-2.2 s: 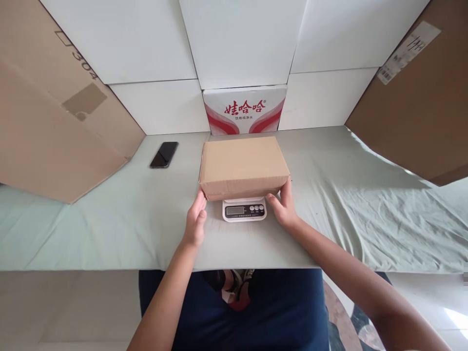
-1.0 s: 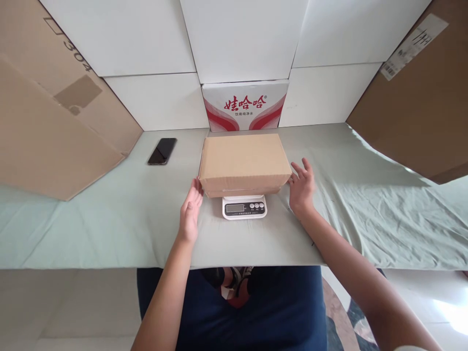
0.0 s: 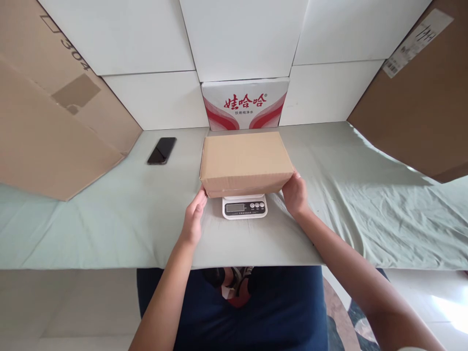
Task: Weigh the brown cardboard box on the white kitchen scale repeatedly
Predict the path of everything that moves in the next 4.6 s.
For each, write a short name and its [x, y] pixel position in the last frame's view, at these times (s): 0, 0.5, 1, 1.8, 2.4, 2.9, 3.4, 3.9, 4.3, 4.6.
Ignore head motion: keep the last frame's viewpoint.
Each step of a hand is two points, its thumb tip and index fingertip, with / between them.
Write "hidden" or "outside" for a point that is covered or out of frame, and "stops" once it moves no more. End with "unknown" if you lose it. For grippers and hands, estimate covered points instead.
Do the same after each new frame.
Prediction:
small brown cardboard box: [246, 164] [246, 164] [246, 163] [244, 137] [242, 138] [242, 138] [242, 138] [242, 138] [243, 130] [240, 150]
left hand: [199, 203]/[207, 184] [187, 201]/[194, 180] [192, 206]/[196, 180] [213, 151]/[216, 146] [184, 149]/[193, 141] [195, 149]/[203, 142] [201, 149]/[209, 141] [208, 150]/[215, 144] [205, 154]/[210, 141] [194, 193]/[197, 170]
right hand: [297, 172]/[277, 161] [310, 167]/[295, 157] [298, 175]/[289, 157] [265, 144]/[273, 126] [299, 139]/[301, 132] [287, 140]/[288, 132] [279, 140]/[276, 133] [265, 147]/[263, 137] [264, 147]/[267, 131] [267, 176]/[273, 150]

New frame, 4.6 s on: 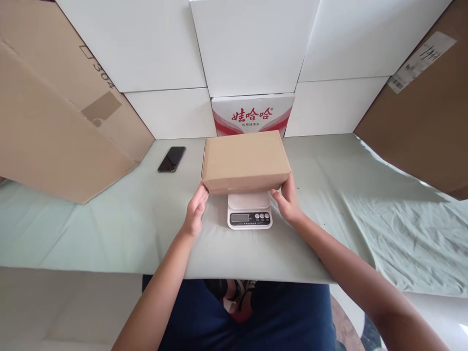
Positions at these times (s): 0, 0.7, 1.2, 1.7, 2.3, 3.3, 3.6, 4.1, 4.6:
small brown cardboard box: [246, 162] [251, 174] stops
left hand: [201, 203]/[204, 180] [204, 215]/[206, 189] [205, 215]/[207, 189] [204, 214]/[207, 189] [206, 215]/[208, 189] [205, 212]/[206, 187] [204, 206]/[205, 183] stops
right hand: [272, 189]/[278, 164] [276, 199]/[284, 175] [277, 198]/[283, 174] [277, 197]/[282, 175] [279, 196]/[288, 172] [294, 190]/[303, 168] [297, 185]/[301, 169] [304, 179]/[302, 172] [302, 180]/[298, 173]

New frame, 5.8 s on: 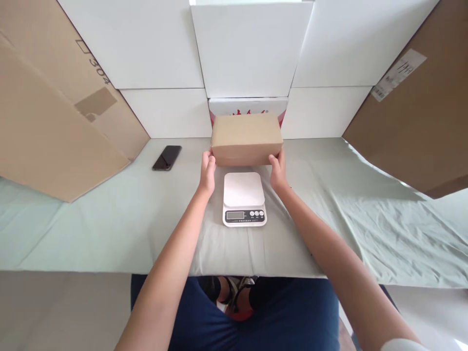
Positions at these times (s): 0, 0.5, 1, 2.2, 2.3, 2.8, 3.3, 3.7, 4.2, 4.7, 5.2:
small brown cardboard box: [246, 139] [244, 151] [244, 152] [245, 151] [245, 152] [245, 151] [245, 151] [247, 156] [249, 176] stops
left hand: [211, 157]/[217, 149] [212, 159]/[217, 153] [208, 158]/[214, 152] [209, 158]/[216, 153] [209, 158]/[216, 152] [210, 157]/[216, 152] [211, 159]/[218, 152] [210, 182]/[210, 159] [206, 210]/[207, 186] [208, 207]/[208, 183] [207, 204]/[209, 183]
right hand: [271, 158]/[273, 144] [265, 161]/[266, 154] [266, 160]/[267, 155] unknown

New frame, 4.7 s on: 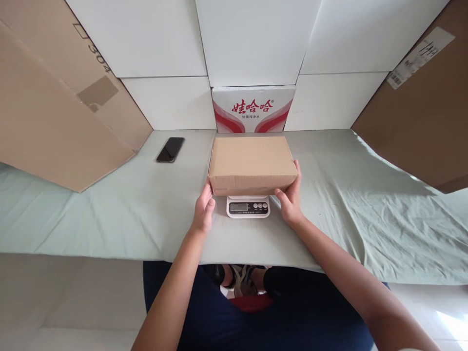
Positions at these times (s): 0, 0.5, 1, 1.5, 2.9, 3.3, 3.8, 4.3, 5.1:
small brown cardboard box: [252, 166] [255, 165] [254, 166] [254, 166] [255, 164] [248, 130] [247, 141] stops
left hand: [212, 198]/[211, 175] [211, 195]/[212, 174] [211, 195]/[211, 174] [206, 193]/[204, 171] [210, 196]/[214, 176] [211, 148]/[216, 139] [203, 147]/[201, 140] [194, 147]/[204, 141] [199, 146]/[207, 141]
right hand: [275, 189]/[295, 161] [276, 188]/[291, 161] [278, 187]/[290, 162] [293, 181]/[300, 162] [282, 183]/[286, 166] [271, 148]/[276, 133] [274, 147]/[281, 136] [280, 147]/[282, 140] [271, 150]/[275, 138]

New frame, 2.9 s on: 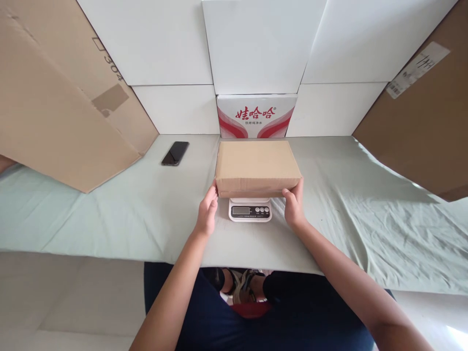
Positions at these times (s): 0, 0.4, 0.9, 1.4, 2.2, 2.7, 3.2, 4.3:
small brown cardboard box: [257, 169] [251, 136] [249, 147] [249, 147] [249, 147] [249, 147] [250, 148] [251, 140]
left hand: [213, 199]/[217, 179] [215, 153]/[220, 144] [207, 152]/[205, 145] [198, 151]/[208, 146] [203, 151]/[212, 146] [209, 152]/[220, 149] [215, 152]/[223, 149] [218, 157]/[222, 147]
right hand: [284, 188]/[288, 171] [273, 154]/[278, 139] [276, 153]/[283, 142] [282, 153]/[284, 146] [273, 155]/[277, 144] [275, 156]/[277, 146] [273, 156]/[274, 146] [271, 156]/[274, 143]

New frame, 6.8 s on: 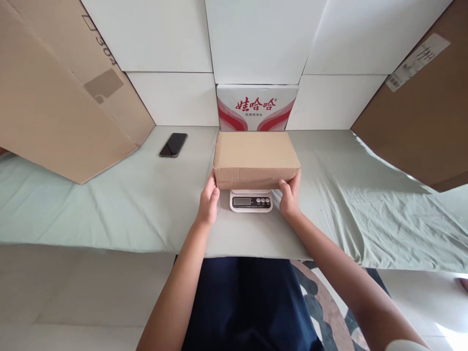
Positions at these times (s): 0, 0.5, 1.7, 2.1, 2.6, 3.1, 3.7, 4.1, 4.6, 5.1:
left hand: [216, 188]/[217, 167] [208, 185]/[209, 165] [209, 181]/[210, 162] [211, 180]/[213, 161] [212, 179]/[217, 162] stops
right hand: [280, 180]/[287, 162] [290, 178]/[297, 160] [296, 173]/[294, 160] [300, 173]/[295, 159] [306, 174]/[300, 160] [304, 171]/[298, 159] [303, 165]/[294, 160] [297, 166]/[288, 162] [297, 166]/[289, 163] [298, 170]/[290, 160]

